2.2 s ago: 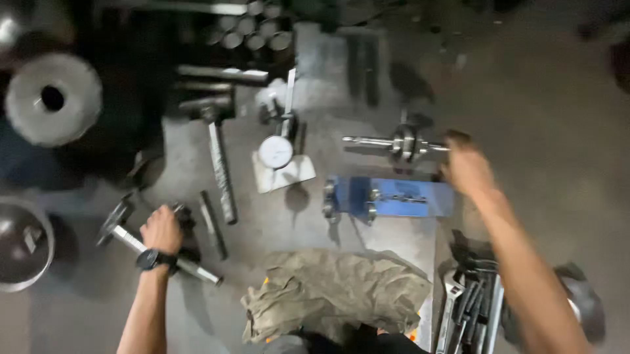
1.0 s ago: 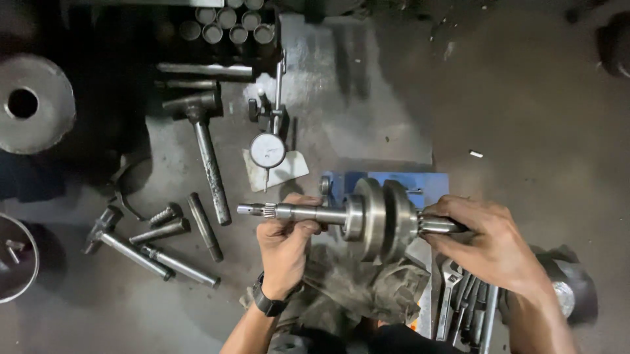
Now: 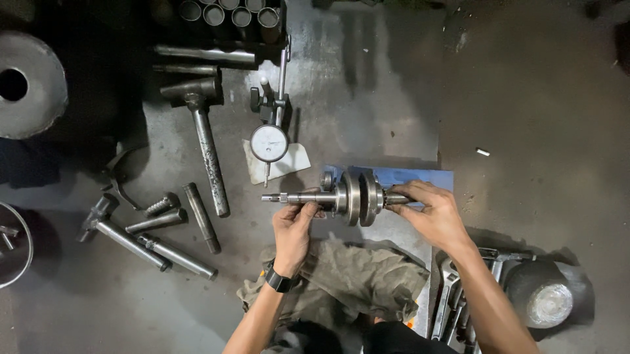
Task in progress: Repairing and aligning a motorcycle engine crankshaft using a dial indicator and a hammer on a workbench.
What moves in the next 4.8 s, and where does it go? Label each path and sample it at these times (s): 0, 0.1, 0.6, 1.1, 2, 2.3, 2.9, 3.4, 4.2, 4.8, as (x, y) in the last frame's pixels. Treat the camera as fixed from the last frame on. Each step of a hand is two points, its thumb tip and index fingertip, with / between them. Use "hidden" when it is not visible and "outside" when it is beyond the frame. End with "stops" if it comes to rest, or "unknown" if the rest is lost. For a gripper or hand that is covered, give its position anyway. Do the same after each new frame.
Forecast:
left hand: (312, 205)/(317, 202) (313, 204)/(318, 201) (313, 204)/(319, 203) (348, 217)/(333, 185) (345, 216)/(329, 181) (346, 217)/(328, 182) (347, 217)/(334, 186) (346, 216)/(329, 183) stops
right hand: (392, 206)/(392, 187) (392, 207)/(391, 187) (394, 211)/(392, 194) (422, 194)/(412, 204) (412, 202)/(408, 211) (414, 204)/(411, 202) (406, 216)/(407, 200) (424, 193)/(406, 195) (408, 213)/(409, 201) (420, 193)/(408, 200)

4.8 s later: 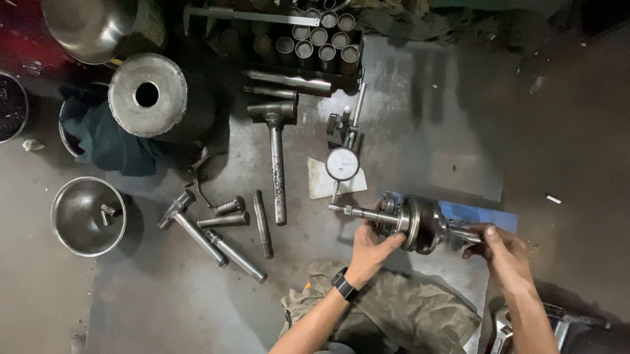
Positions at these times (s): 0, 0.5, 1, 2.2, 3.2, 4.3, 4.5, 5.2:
steel crankshaft with connecting rod: (421, 225) (421, 222) (415, 217) (423, 223) (422, 223) (593, 289) (623, 323) outside
left hand: (402, 236)/(386, 200) (384, 223)/(375, 199) (372, 216)/(373, 209) (402, 236)/(386, 200) (402, 236)/(389, 202) outside outside (573, 335)/(579, 316)
right hand: (486, 224)/(469, 230) (463, 231)/(475, 191) (432, 227)/(430, 214) (466, 238)/(468, 231) (482, 228)/(465, 221) (595, 307)/(551, 262) outside outside

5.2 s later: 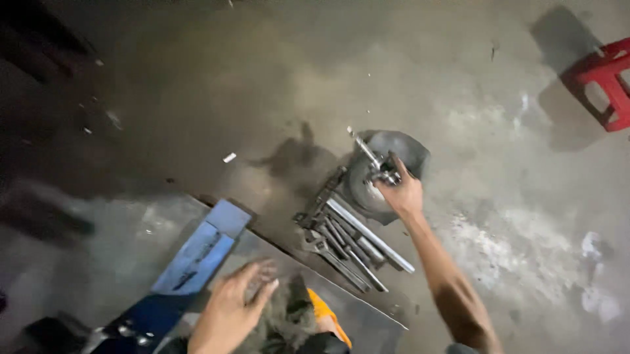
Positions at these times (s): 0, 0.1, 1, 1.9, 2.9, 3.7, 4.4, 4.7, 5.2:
steel crankshaft with connecting rod: (385, 171) (380, 170) outside outside outside (171, 349) (180, 338) (184, 326) (168, 330)
left hand: (274, 286)/(271, 263) (261, 287)/(256, 267) outside outside outside outside outside outside outside
right hand: (379, 183)/(399, 156) (375, 187)/(389, 154) (174, 352)/(155, 337) (175, 343)/(155, 333) (201, 319)/(200, 297) (212, 312)/(207, 290) (219, 275)/(232, 268) (210, 294)/(212, 293) (184, 283)/(194, 286)

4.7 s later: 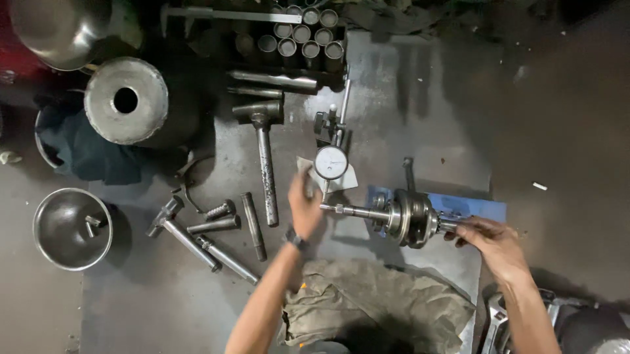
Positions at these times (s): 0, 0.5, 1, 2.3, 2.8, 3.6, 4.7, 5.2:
left hand: (316, 189)/(309, 166) (314, 135)/(316, 105) (324, 137)/(318, 107) (365, 223)/(351, 194) (386, 224)/(370, 190) (388, 225)/(370, 190) (389, 226)/(371, 190) (374, 219)/(361, 196)
right hand: (461, 229)/(454, 229) (481, 208)/(461, 212) (464, 215)/(459, 219) (460, 220)/(454, 218) (449, 235)/(455, 206) (457, 224)/(457, 217) (450, 227)/(456, 212) (458, 219)/(450, 210)

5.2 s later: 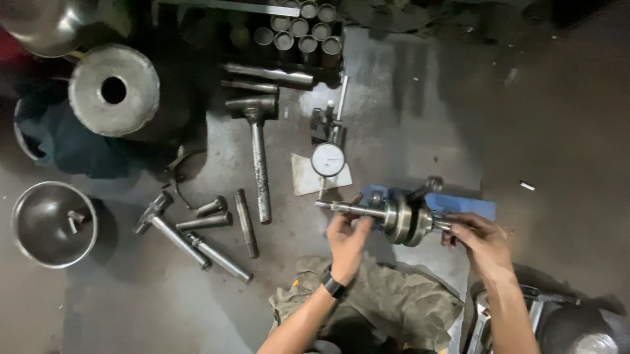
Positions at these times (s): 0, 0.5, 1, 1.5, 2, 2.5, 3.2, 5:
steel crankshaft with connecting rod: (407, 219) (450, 279) (570, 290) outside outside (441, 251) (413, 233) (410, 231)
left hand: (372, 224)/(358, 200) (445, 243)/(453, 247) outside outside (567, 306)/(550, 287) (383, 248)/(388, 236) (363, 231)/(366, 230) (372, 243)/(359, 225)
right hand: (455, 225)/(446, 216) (471, 307)/(457, 220) (590, 312)/(581, 304) outside (623, 334)/outside (480, 271)/(477, 252) (449, 248)/(449, 230) unknown

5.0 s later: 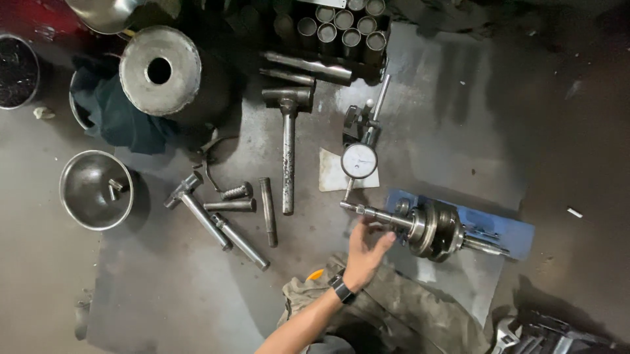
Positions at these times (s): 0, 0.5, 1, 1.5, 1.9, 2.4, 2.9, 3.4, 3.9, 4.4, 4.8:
left hand: (391, 237)/(380, 218) (405, 241)/(394, 201) (416, 235)/(399, 193) (416, 237)/(398, 196) (416, 240)/(399, 197) (415, 239)/(401, 202) (413, 239)/(397, 200) (412, 240)/(395, 198) (349, 171)/(329, 141) (345, 132)/(354, 103) (350, 132)/(352, 104)

